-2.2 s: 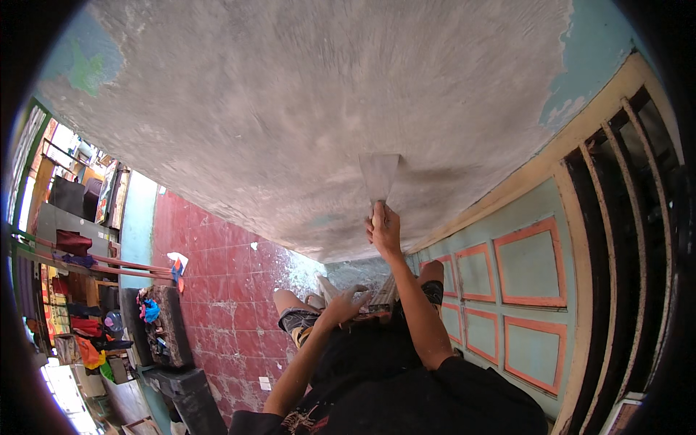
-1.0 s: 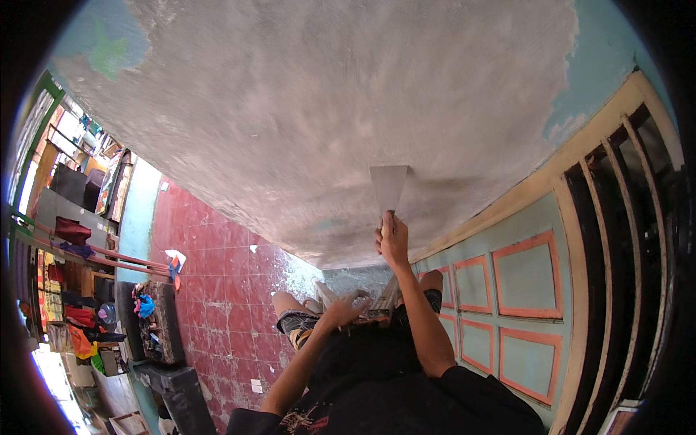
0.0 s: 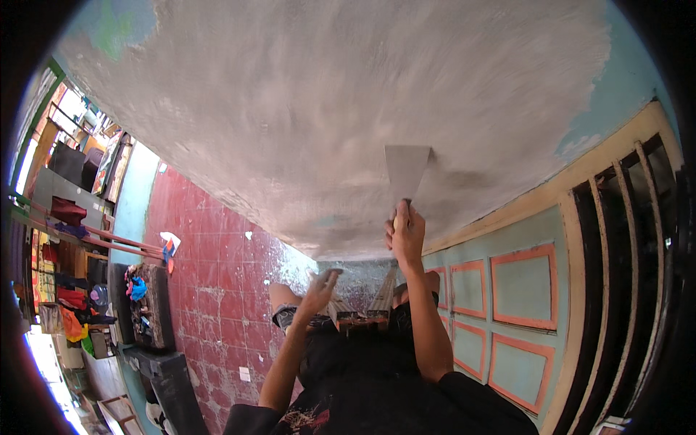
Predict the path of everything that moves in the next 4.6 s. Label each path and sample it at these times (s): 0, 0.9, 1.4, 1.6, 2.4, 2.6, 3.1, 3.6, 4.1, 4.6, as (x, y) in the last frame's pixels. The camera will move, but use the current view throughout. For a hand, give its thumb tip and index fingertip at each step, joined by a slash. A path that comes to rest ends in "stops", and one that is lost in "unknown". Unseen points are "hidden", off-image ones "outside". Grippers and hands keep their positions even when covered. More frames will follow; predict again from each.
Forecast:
metal putty knife with yellow handle: (406, 183) (369, 198) (353, 206) (351, 206) (354, 200) (356, 207) (292, 199) (314, 212) (311, 202) (312, 205)
left hand: (337, 276)/(340, 271) (260, 313)/(262, 310) (332, 243)/(335, 239) (321, 267)/(322, 263) (307, 283)/(309, 279) (307, 283)/(309, 279) (297, 284)/(299, 279) (290, 211)/(292, 206) (295, 191)/(301, 199) (296, 188)/(301, 195)
right hand: (400, 201)/(394, 220) (380, 211)/(391, 219) (350, 218)/(352, 237) (349, 217)/(345, 237) (354, 213)/(349, 233) (356, 219)/(357, 232) (304, 209)/(317, 215) (311, 217)/(312, 238) (306, 222)/(300, 231) (309, 217)/(306, 238)

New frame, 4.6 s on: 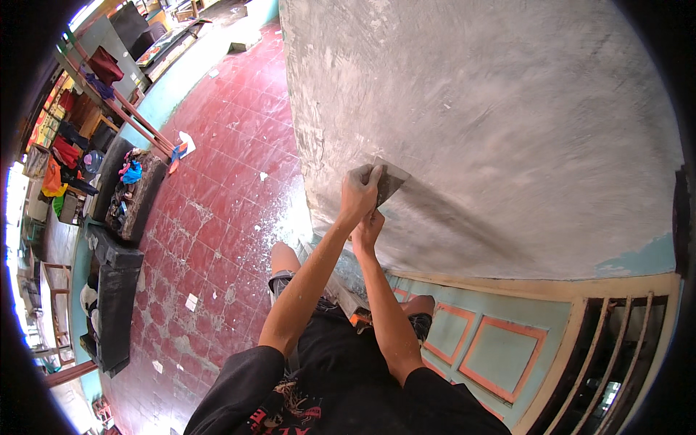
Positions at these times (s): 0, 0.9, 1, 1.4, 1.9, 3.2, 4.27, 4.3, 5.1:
metal putty knife with yellow handle: (382, 190) (383, 188) (383, 189) (389, 183) (388, 186) (327, 144) (316, 123) (318, 125) (303, 121)
left hand: (379, 167)/(377, 175) (378, 170)/(372, 184) (378, 169)/(372, 184) (384, 162)/(379, 174) (383, 168)/(380, 179) (317, 162)/(345, 160) (307, 171)/(330, 169) (312, 174)/(335, 172) (298, 211)/(315, 212)
right hand: (373, 200)/(356, 217) (363, 204)/(352, 209) (363, 204)/(353, 210) (365, 198)/(356, 207) (371, 201)/(353, 211) (336, 181)/(341, 159) (330, 160)/(332, 139) (331, 162)/(335, 141) (314, 154)/(318, 130)

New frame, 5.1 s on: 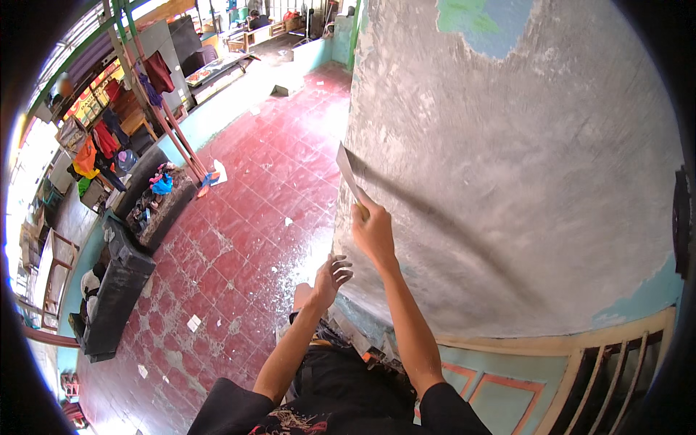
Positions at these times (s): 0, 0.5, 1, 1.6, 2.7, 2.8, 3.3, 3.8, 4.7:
metal putty knife with yellow handle: (350, 179) (393, 176) (393, 155) (357, 114) (331, 142) (335, 137) (339, 36) (316, 99) (402, 154)
left hand: (329, 257)/(344, 260) (362, 263)/(372, 268) (357, 263)/(368, 267) (361, 216)/(383, 213) (322, 153)/(325, 155) (329, 148)/(332, 151) (334, 50)/(334, 52) (320, 113)/(325, 131) (376, 119)/(401, 140)
right hand: (356, 209)/(361, 189) (393, 208)/(396, 183) (398, 190)/(402, 167) (363, 148)/(368, 126) (394, 286)/(403, 267) (398, 300)/(405, 283) (402, 314)/(409, 301) (391, 315)/(398, 302) (396, 215)/(390, 200)

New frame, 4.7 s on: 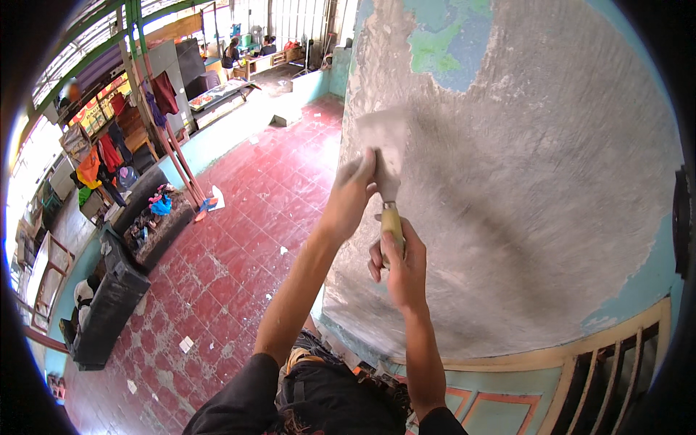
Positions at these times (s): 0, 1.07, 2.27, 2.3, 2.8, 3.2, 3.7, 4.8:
metal putty knife with yellow handle: (388, 179) (381, 145) (381, 134) (383, 133) (380, 133) (397, 78) (385, 55) (417, 17)
left hand: (366, 149)/(387, 167) (362, 109)/(375, 139) (361, 116)/(379, 138) (361, 115)/(379, 139) (361, 112)/(378, 130) (378, 52)/(396, 74) (363, 32)/(386, 56) outside/(410, 9)
right hand: (383, 232)/(377, 220) (371, 189)/(375, 173) (390, 178)/(392, 160) (392, 177)/(394, 159) (375, 182)/(386, 158) (391, 128)/(399, 109) (380, 96)/(393, 77) (412, 56)/(419, 38)

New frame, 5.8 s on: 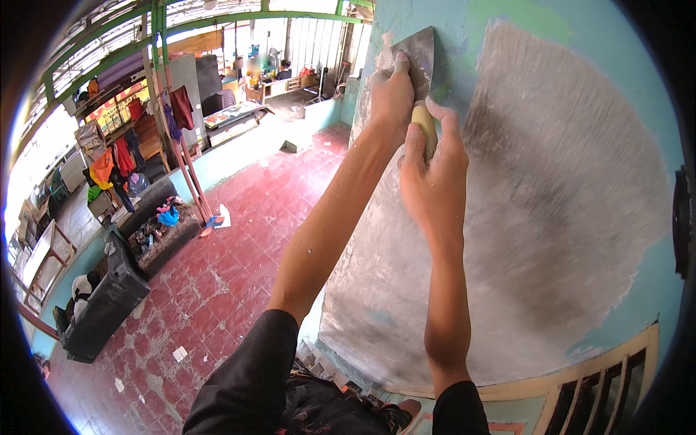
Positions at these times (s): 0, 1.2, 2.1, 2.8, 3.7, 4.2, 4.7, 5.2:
metal putty knife with yellow handle: (420, 84) (402, 67) (416, 72) (413, 64) (408, 80) (412, 85) (397, 72) (404, 86)
left hand: (399, 46)/(408, 66) (379, 42)/(391, 60) (394, 34)/(409, 55) (396, 28)/(406, 56) (390, 49)/(407, 73) (393, 54)/(411, 72) (383, 41)/(398, 61) (389, 47)/(397, 66)
right hand: (412, 126)/(420, 110) (397, 108)/(408, 94) (410, 109)/(422, 94) (405, 98)/(416, 86) (402, 126)/(415, 111) (404, 131)/(417, 114) (386, 119)/(402, 100) (389, 127)/(404, 110)

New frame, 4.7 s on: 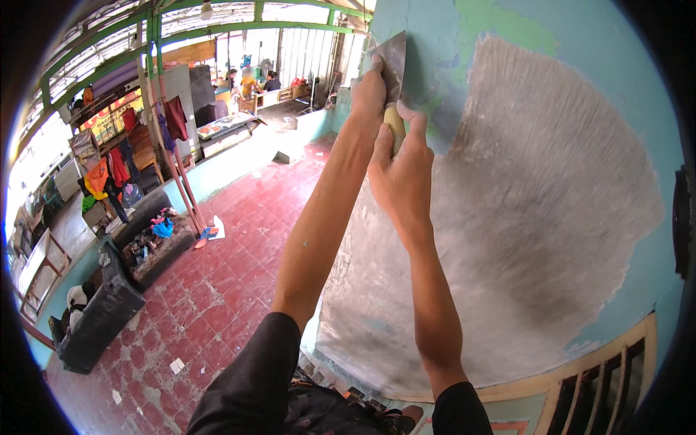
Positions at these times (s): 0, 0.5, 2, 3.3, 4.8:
metal putty knife with yellow handle: (393, 87) (400, 100) (400, 113) (394, 105) (393, 112)
left hand: (379, 56)/(393, 75) (385, 62)/(392, 79) (384, 68)/(397, 91) stops
right hand: (384, 132)/(399, 114) (387, 140)/(401, 124) (385, 150)/(403, 130) (378, 150)/(393, 131) (378, 150)/(395, 130)

